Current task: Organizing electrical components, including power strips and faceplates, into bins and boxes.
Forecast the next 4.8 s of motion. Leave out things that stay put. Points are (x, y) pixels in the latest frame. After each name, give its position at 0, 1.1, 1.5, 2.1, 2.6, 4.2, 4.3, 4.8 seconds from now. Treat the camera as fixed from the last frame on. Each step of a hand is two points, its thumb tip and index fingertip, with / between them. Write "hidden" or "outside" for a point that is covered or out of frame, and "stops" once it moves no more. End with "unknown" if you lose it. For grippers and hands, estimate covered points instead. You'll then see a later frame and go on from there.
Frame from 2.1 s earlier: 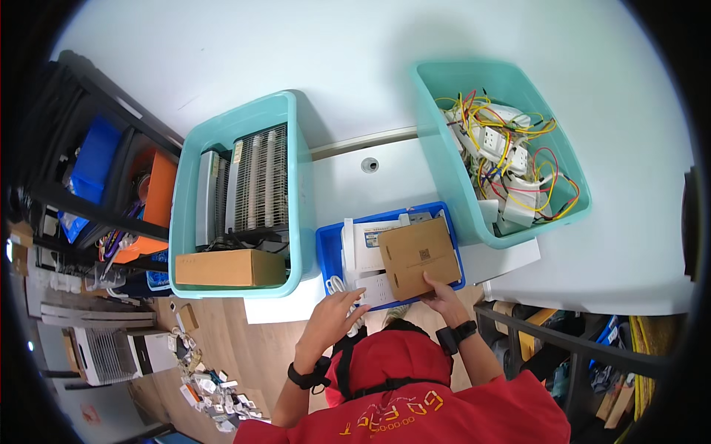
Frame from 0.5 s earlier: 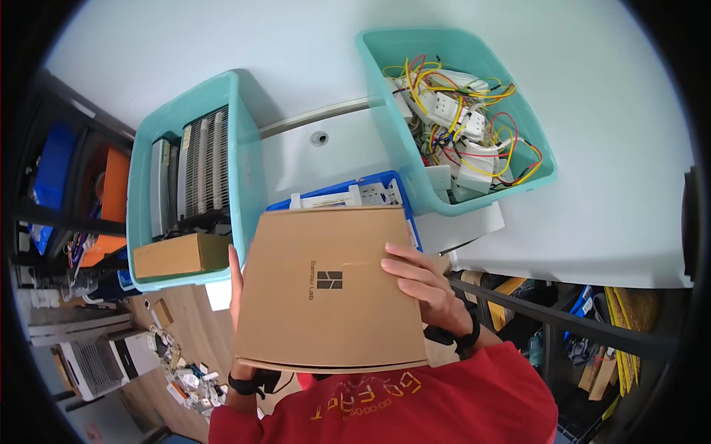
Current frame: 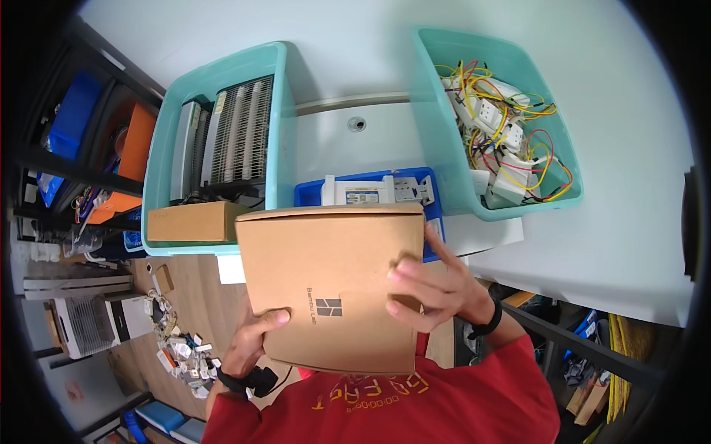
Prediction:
square cardboard box with logo: (331, 289) (148, 215) (143, 204) (135, 207) (125, 199) (223, 178) (227, 180) (230, 178)
bug zapper with wire grille: (238, 135) (238, 135) (256, 131) (252, 135) (258, 134) (251, 103) stops
left hand: (288, 314)/(286, 275) (119, 239)/(134, 229) (118, 224)/(128, 217) (114, 222)/(118, 216) (109, 217)/(104, 210) (209, 175)/(216, 178) (211, 177)/(216, 181) (217, 179)/(213, 184)
right hand: (394, 297)/(389, 305) (209, 180)/(204, 166) (217, 197)/(213, 186) (226, 184)/(215, 167) (224, 201)/(221, 188) (248, 166)/(232, 145) stops

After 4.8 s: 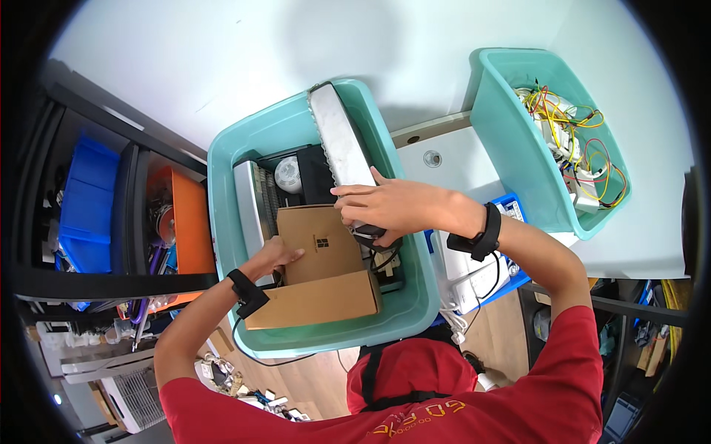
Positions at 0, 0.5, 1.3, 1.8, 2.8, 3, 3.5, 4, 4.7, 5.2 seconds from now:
square cardboard box with logo: (318, 243) (321, 241) (296, 232) (277, 209) (278, 206) (277, 209) (321, 231) (320, 241) (316, 247) (304, 264)
bug zapper with wire grille: (345, 153) (343, 156) (344, 158) (346, 154) (347, 153) (347, 153) (346, 154) (346, 154) (347, 152) (328, 179)
left hand: (303, 247)/(298, 252) (301, 242)/(296, 250) (281, 234)/(268, 235) (267, 204)/(247, 212) (265, 213)/(245, 214) (260, 220)/(234, 216) (289, 234)/(291, 247) (293, 246)/(292, 253) (290, 257)/(271, 239) (279, 250)/(280, 239)
right hand: (380, 237)/(359, 218) (380, 236)/(359, 218) (377, 238)/(355, 220) (372, 240)/(351, 220) (377, 241)/(354, 224) (378, 242)/(353, 224) (379, 240)/(354, 224) (380, 243)/(359, 225) (376, 241)/(355, 221) (327, 262)/(300, 246)

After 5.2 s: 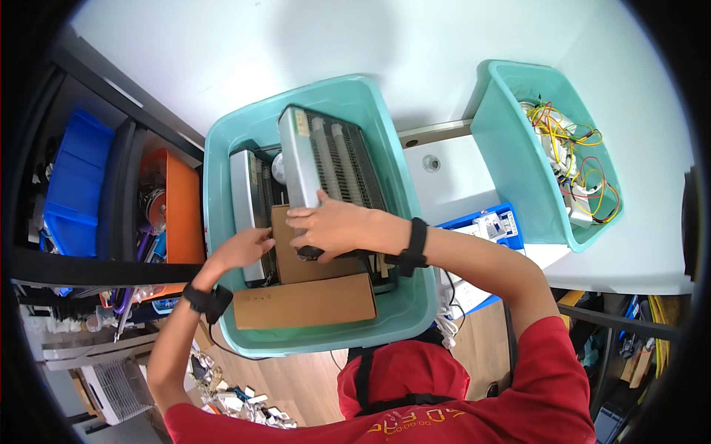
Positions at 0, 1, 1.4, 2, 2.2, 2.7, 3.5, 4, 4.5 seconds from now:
bug zapper with wire grille: (331, 175) (339, 197) stops
white router with blue label: (455, 263) (455, 263) (455, 263) (455, 263) (457, 249) (455, 250) (532, 279) (550, 316) (489, 375)
left hand: (274, 245)/(275, 233) (326, 363)/(317, 333) (473, 341)/(472, 324) (435, 273)/(408, 267) (435, 261)/(405, 260) (435, 248)/(400, 255) (493, 289)/(462, 281) (473, 352)/(462, 325) (458, 394)/(433, 356)
right hand: (324, 260)/(297, 241) (472, 220)/(461, 168) (536, 265)/(537, 236) (514, 297)/(516, 278) (507, 297)/(509, 277) (504, 294)/(505, 274) (536, 278)/(527, 249) (552, 288)/(534, 268) (506, 362)/(484, 322)

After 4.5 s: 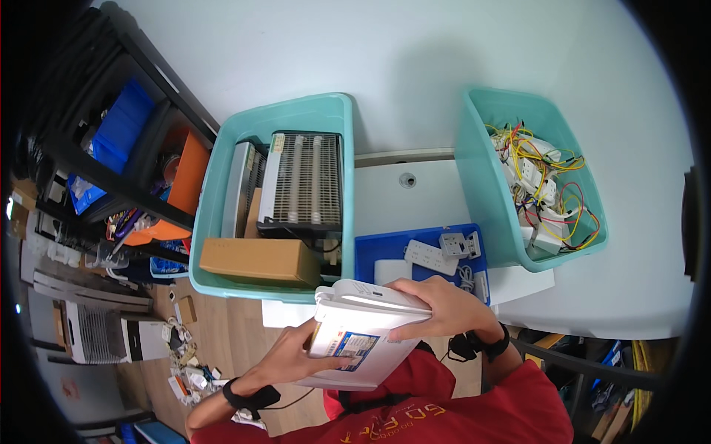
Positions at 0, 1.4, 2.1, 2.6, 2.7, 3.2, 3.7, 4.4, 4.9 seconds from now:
bug zapper with wire grille: (302, 183) (304, 179) (296, 155) (303, 173) (303, 171) (297, 178) stops
white router with blue label: (361, 336) (216, 147) (218, 158) (217, 159) (216, 160) (229, 154) (308, 212) (322, 237) (323, 237)
plain cardboard box: (259, 261) (259, 261) (259, 261) (259, 261) (259, 261) (259, 261) (259, 261) (271, 274) (267, 265)
left hand: (347, 367)/(337, 324) (221, 153)/(215, 148) (219, 158)/(219, 157) (213, 158)/(217, 158) (210, 159)/(215, 159) (213, 173)/(212, 155) (289, 228)/(315, 193) (263, 283)/(274, 247) (248, 287)/(271, 241)
right hand: (391, 338)/(383, 296) (268, 247)/(262, 232) (299, 224)/(277, 203) (270, 230)/(265, 218) (266, 231)/(263, 217) (305, 194)/(319, 183) (302, 238)/(323, 186) (319, 240)/(355, 207) (318, 236)/(362, 205)

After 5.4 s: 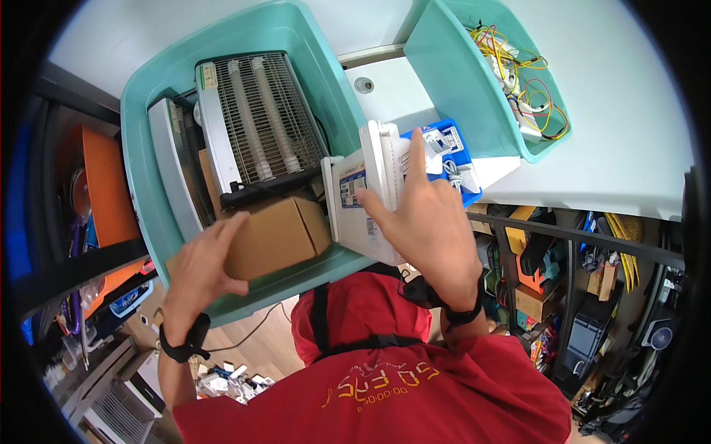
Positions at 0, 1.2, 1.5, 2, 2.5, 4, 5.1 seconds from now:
white router with blue label: (367, 194) (328, 238) (320, 245) (318, 226) (407, 199) (284, 223) (157, 122)
plain cardboard box: (256, 242) (183, 210) (172, 204) (139, 217) (237, 256) (253, 252) (253, 252)
left hand: (241, 289)/(241, 216) (162, 303)/(102, 232) (149, 299)/(89, 235) (133, 314)/(86, 276) (194, 339)/(145, 257) (257, 254)/(232, 183) (152, 111)/(132, 122)
right hand: (364, 193)/(423, 139) (334, 235)/(305, 226) (323, 250)/(300, 236) (361, 245)/(339, 201) (447, 235)/(476, 169) (346, 278)/(332, 213) (233, 219)/(232, 188)

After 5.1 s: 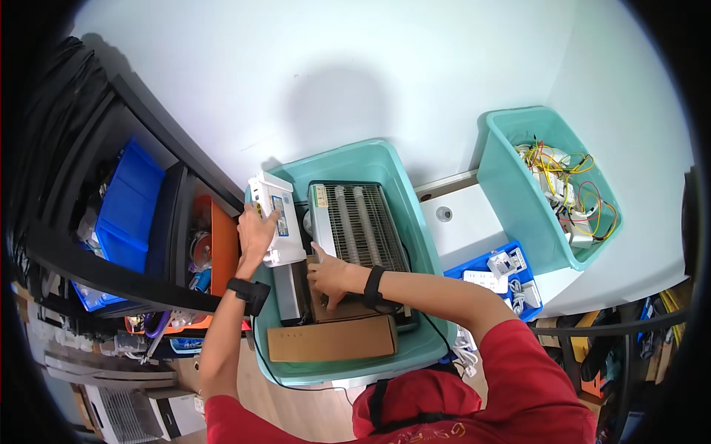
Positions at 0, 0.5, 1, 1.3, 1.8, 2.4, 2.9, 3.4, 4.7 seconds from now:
bug zapper with wire grille: (355, 233) (357, 232) (353, 230) (355, 236) (368, 244) stops
white router with blue label: (278, 220) (299, 216) (298, 211) (296, 221) (301, 215) stops
small white plastic box: (464, 310) (464, 310) (464, 310) (464, 310) (464, 310) (464, 310) (464, 310) (464, 310) (449, 307)
left hand: (276, 211)/(258, 212) (302, 211)/(288, 211) (303, 203)/(284, 200) (298, 214)/(278, 199) (335, 262)/(303, 266) (448, 375)/(437, 386) (436, 393)/(423, 399) (429, 390)/(416, 393) (443, 312)/(424, 313)
right hand: (326, 310)/(329, 287) (336, 308)/(330, 285) (333, 305)/(312, 271) (347, 305)/(340, 277) (603, 256)/(604, 298) (610, 271)/(602, 306) (535, 309)/(536, 322) (574, 307)/(578, 320) (451, 319)/(458, 306)

